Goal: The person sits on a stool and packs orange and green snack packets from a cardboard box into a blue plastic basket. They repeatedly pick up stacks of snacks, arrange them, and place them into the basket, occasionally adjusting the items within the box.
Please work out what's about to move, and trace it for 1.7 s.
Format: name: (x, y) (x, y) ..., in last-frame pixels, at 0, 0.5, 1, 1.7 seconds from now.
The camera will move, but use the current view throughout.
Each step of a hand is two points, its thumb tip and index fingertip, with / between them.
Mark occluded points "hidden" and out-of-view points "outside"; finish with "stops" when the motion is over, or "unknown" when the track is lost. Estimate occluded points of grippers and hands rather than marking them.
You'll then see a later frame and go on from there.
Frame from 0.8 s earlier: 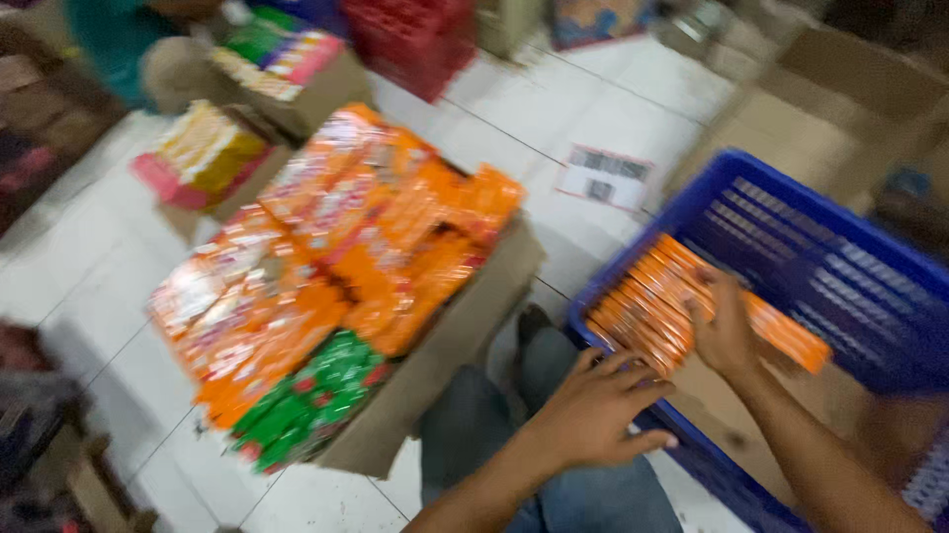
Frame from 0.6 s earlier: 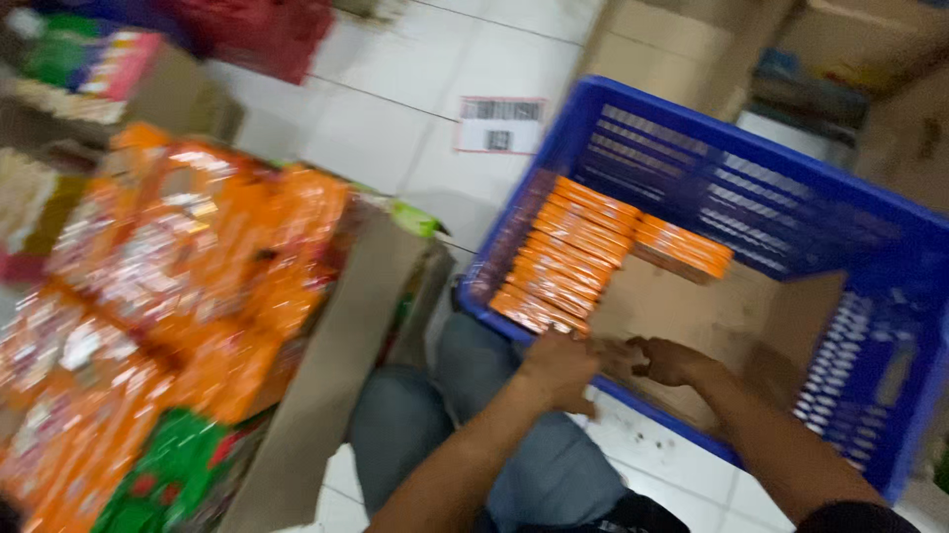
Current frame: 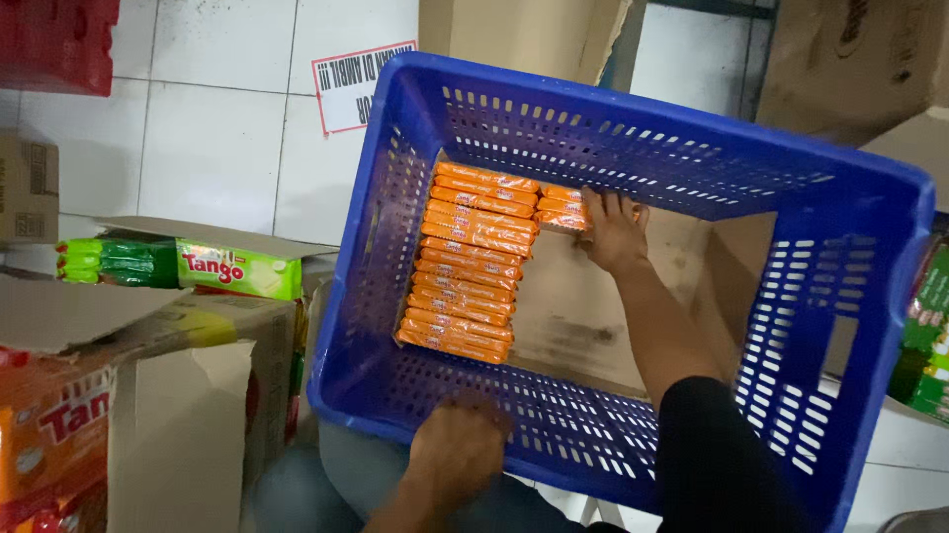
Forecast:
stack of orange Tango wafer packets: (587, 212) (593, 277) outside hidden
left hand: (496, 446)/(497, 446) (495, 443)/(494, 442) outside/(477, 460) unknown
right hand: (581, 252)/(588, 198) (588, 268)/(594, 262) (545, 417)/(536, 393) outside

